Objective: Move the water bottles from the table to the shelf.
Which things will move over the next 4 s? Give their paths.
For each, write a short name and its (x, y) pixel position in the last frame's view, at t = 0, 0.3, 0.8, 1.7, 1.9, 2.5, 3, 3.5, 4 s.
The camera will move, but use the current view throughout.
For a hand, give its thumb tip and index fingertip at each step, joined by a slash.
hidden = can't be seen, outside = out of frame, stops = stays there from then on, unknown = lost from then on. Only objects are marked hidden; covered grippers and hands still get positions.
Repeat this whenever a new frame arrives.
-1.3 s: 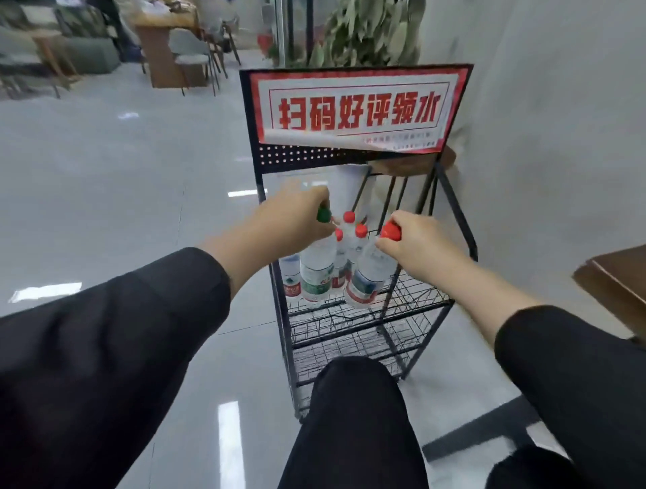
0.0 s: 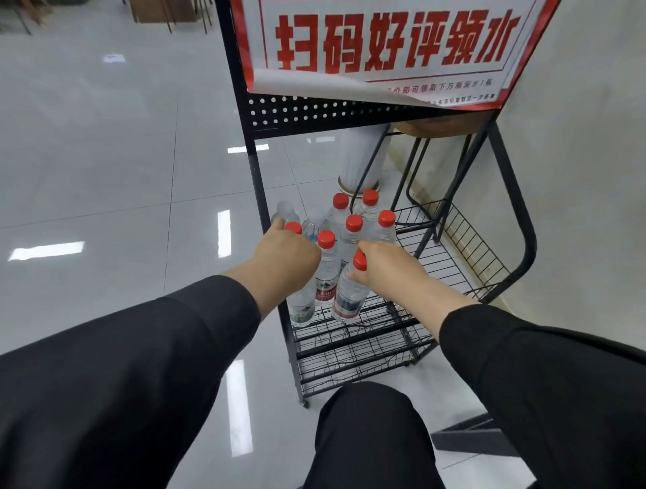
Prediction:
left hand: (297, 267)/(296, 259) (307, 272)/(300, 261) (313, 275)/(304, 258) (334, 229)/(326, 213) (371, 206)/(362, 186) unknown
right hand: (350, 271)/(364, 265) (348, 268)/(363, 262) (347, 272)/(364, 260) (377, 227)/(388, 220) (420, 206)/(427, 200) unknown

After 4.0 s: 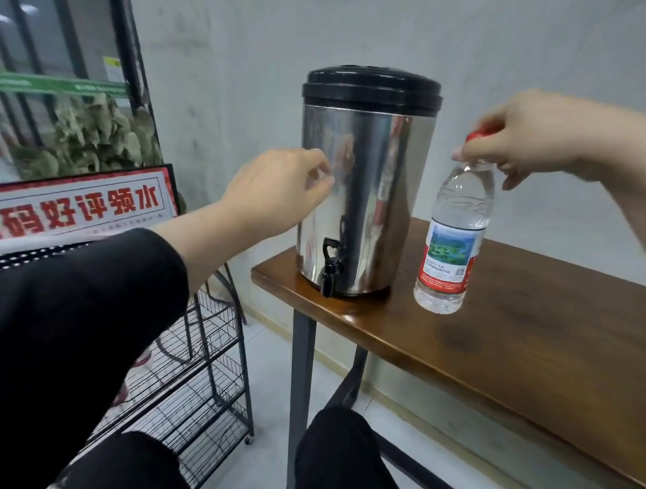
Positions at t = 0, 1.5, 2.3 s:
red-capped water bottle: (455, 230) (126, 348) (129, 354)
left hand: (331, 173)/(327, 172) (40, 311)/(38, 299) (51, 308)/(47, 302)
right hand: (448, 159)/(468, 164) (113, 331)/(115, 326) (111, 335)/(118, 323)

